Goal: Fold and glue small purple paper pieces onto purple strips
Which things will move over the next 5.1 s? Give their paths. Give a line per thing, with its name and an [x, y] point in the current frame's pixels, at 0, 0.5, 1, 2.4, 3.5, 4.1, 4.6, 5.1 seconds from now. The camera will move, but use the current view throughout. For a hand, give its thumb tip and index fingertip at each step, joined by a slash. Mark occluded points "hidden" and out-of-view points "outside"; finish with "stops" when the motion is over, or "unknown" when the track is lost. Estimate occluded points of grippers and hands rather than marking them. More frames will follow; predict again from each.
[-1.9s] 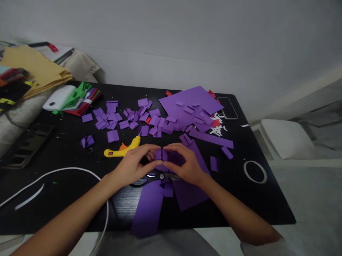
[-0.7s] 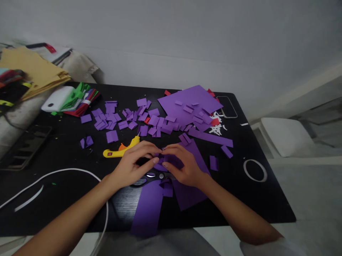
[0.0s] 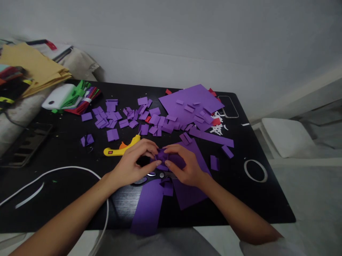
left hand: [159, 161]/[157, 157] [159, 163]/[158, 156] [159, 163]/[156, 150] [161, 164]/[162, 151] [161, 163]/[158, 147] [157, 159]/[154, 144] [157, 159]/[156, 147] [157, 160]/[157, 149]
right hand: [167, 162]/[165, 154] [169, 160]/[165, 154] [167, 161]/[168, 148] [166, 154]/[166, 151] [162, 168]/[162, 148] [167, 163]/[171, 146] [164, 161]/[168, 147] [164, 161]/[166, 148]

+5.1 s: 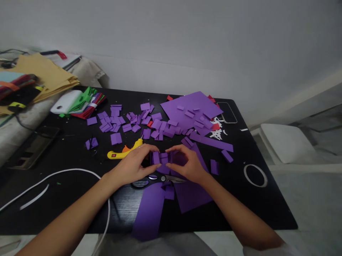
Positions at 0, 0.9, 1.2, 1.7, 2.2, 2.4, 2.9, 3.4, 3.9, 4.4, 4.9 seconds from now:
left hand: [159, 164]/[159, 153] [157, 160]/[154, 150] [157, 160]/[154, 150] [155, 154]/[153, 144] [155, 154]/[153, 143] [156, 154]/[153, 143] [156, 156]/[153, 143] [157, 158]/[154, 145] [158, 160]/[151, 148] [159, 162]/[155, 154] [159, 160]/[160, 152]
right hand: [166, 164]/[168, 152] [166, 163]/[169, 151] [167, 165]/[169, 152] [170, 161]/[174, 148] [171, 160]/[175, 146] [170, 159]/[174, 146] [170, 161]/[172, 146] [169, 164]/[171, 147] [169, 164]/[173, 147] [169, 162]/[171, 155] [168, 161]/[173, 152]

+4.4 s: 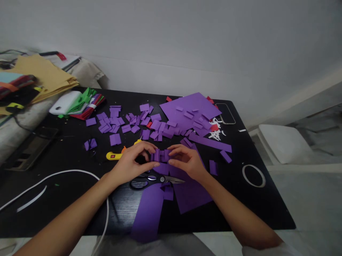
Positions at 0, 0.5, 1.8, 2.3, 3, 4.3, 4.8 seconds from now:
small folded purple paper assembly: [161, 155] [162, 158] [162, 162] [161, 162] [162, 164] [164, 168] [162, 168]
left hand: [158, 163]/[154, 155] [158, 161]/[159, 153] [160, 161]/[159, 161] [160, 163]/[160, 158] [163, 171]/[167, 156] [164, 175]/[167, 160] [163, 173]/[166, 162]
right hand: [168, 163]/[170, 156] [167, 162]/[172, 152] [165, 164]/[167, 157] [164, 165]/[167, 159] [164, 165]/[170, 155] [163, 173]/[165, 157] [165, 167]/[163, 155]

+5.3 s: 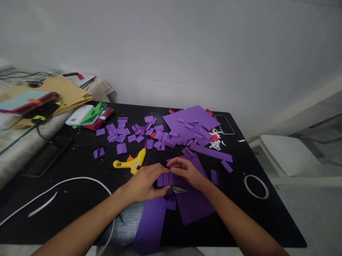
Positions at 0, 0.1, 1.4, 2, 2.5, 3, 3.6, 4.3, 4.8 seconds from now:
small folded purple paper assembly: [166, 179] [166, 179] [137, 131] [137, 116] stops
small curled purple paper scrap: [170, 202] [170, 202] [170, 202] [170, 202] [170, 202] [170, 202] [170, 202] [171, 201] [188, 182]
left hand: [167, 184]/[170, 173] [167, 184]/[170, 173] [141, 136]/[137, 127] [134, 120]/[131, 115] [117, 134]/[122, 131] [116, 131]/[120, 126] [130, 150]/[141, 150] [125, 173]/[137, 174] [117, 189]/[132, 191]
right hand: [170, 170]/[168, 166] [170, 170]/[168, 166] [170, 168]/[169, 167] [170, 169]/[168, 166] [170, 169]/[172, 169] [172, 173]/[172, 170] [171, 172]/[171, 169] [170, 209]/[163, 190] [186, 179]/[177, 177]

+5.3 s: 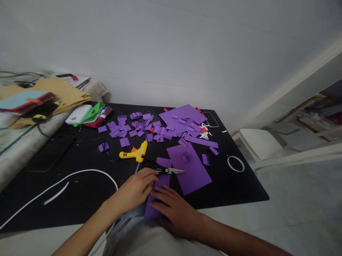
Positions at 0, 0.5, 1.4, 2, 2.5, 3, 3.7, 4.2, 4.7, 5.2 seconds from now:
long wide purple paper strip: [159, 191] [163, 188] [167, 183] [173, 177] [179, 135] [153, 143] [150, 155] [152, 146] [152, 142] [148, 143]
left hand: [151, 182]/[159, 182] [154, 179]/[162, 176] [155, 170]/[164, 169] [161, 170]/[163, 170] [169, 123]/[174, 132] [172, 141]/[172, 134] [172, 135]/[168, 149] [175, 147]/[168, 149] [173, 142]/[167, 138] [168, 124]/[162, 129]
right hand: [156, 225]/[149, 205] [168, 210]/[160, 210] [175, 220]/[158, 201] [181, 181]/[177, 183] [178, 135]/[170, 136] [173, 125]/[170, 115] [167, 135]/[164, 130] [173, 125]/[168, 125] [171, 120]/[175, 116] [169, 120]/[172, 117]

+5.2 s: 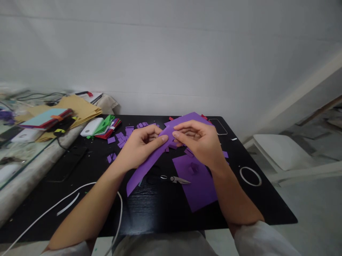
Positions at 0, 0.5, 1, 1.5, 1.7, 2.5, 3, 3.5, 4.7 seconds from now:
long wide purple paper strip: [151, 156] [151, 156] [151, 157] [151, 158] [151, 158] [149, 161] [149, 160] [150, 161] [168, 135]
left hand: [171, 137]/[165, 142] [168, 134]/[164, 139] [170, 139]/[165, 144] [169, 141]/[166, 146] [169, 142]/[165, 146] [170, 146]/[163, 148] [170, 143]/[163, 147] [168, 138]/[163, 146] [156, 142]/[148, 144]
right hand: [171, 134]/[174, 129] [169, 142]/[170, 131] [169, 143]/[169, 137] [169, 144]/[168, 139] [168, 144]/[167, 140] [167, 146]/[167, 142] [168, 149]/[167, 136] [167, 145]/[170, 145] [199, 114]/[199, 118]

